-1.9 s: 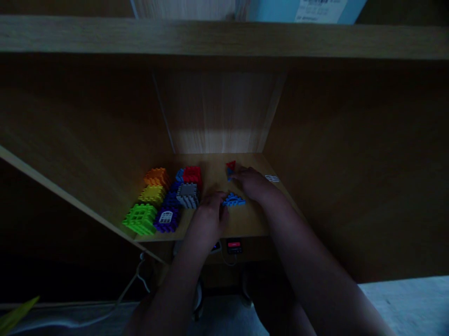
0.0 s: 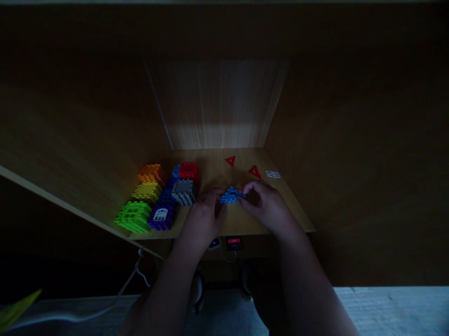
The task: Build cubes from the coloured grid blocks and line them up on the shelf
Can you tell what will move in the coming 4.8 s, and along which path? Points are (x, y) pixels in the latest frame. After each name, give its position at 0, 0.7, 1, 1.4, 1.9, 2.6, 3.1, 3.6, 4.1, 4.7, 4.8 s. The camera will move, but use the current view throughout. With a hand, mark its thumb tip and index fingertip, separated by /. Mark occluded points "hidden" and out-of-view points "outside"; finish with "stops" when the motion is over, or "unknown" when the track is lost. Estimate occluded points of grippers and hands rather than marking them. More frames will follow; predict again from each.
blue triangle tile: (232, 192) (230, 194) (230, 194) (231, 194) (231, 194) (223, 183) (216, 175) stops
stack of blue triangle tiles: (230, 199) (230, 199) (230, 198) (230, 198) (232, 197) (222, 186) (216, 179) stops
red triangle tile: (230, 161) (230, 161) (230, 161) (230, 161) (230, 161) (230, 161) (230, 162) (241, 180) (238, 198) stops
red triangle tile: (255, 172) (255, 172) (255, 172) (255, 172) (255, 172) (255, 172) (255, 172) (255, 172) (255, 172) (247, 182) (242, 187)
left hand: (222, 205)/(225, 195) (222, 204)/(225, 194) (221, 204)/(225, 194) (221, 204)/(226, 197) (223, 201)/(223, 197) (231, 210)/(225, 223) (232, 211)/(226, 223) (232, 211)/(226, 223) (228, 210)/(228, 216) (243, 226)/(246, 201) (243, 225)/(244, 201)
right hand: (241, 197)/(244, 196) (240, 198)/(241, 197) (240, 198)/(241, 197) (240, 199)/(241, 197) (239, 202)/(239, 195) (231, 190)/(229, 183) (230, 170)/(229, 164) (245, 186)/(243, 185) (254, 192)/(246, 187) (251, 192)/(245, 187) (247, 193)/(243, 192)

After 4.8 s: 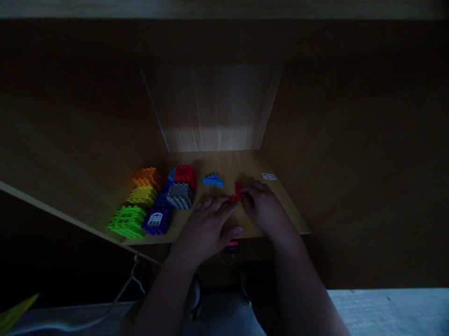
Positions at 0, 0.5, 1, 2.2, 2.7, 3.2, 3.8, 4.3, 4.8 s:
red triangle tile: (238, 189) (241, 189) (245, 191) (237, 193) (229, 198) stops
left hand: (239, 228)/(240, 204) (233, 218)/(233, 209) (225, 213)/(229, 211) (228, 216)/(231, 210) (220, 209)/(222, 203) (219, 209)/(222, 207) (218, 210)/(222, 212) stops
right hand: (244, 195)/(239, 195) (244, 194)/(244, 197) (254, 191)/(254, 183) (246, 194)/(244, 191) (238, 201)/(235, 198) (236, 203)/(233, 201) stops

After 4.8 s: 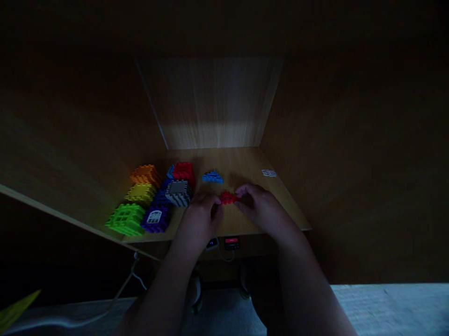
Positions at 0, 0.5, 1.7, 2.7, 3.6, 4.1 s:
red triangle tile: (227, 200) (226, 198) (214, 193) stops
red triangle tile: (227, 197) (226, 195) (214, 189) stops
left hand: (217, 207)/(221, 208) (224, 208)/(220, 218) outside outside unknown
right hand: (237, 203)/(236, 196) (237, 201)/(234, 196) (233, 189)/(230, 185) (226, 184)/(232, 178) (236, 186)/(234, 180) (235, 186)/(234, 180)

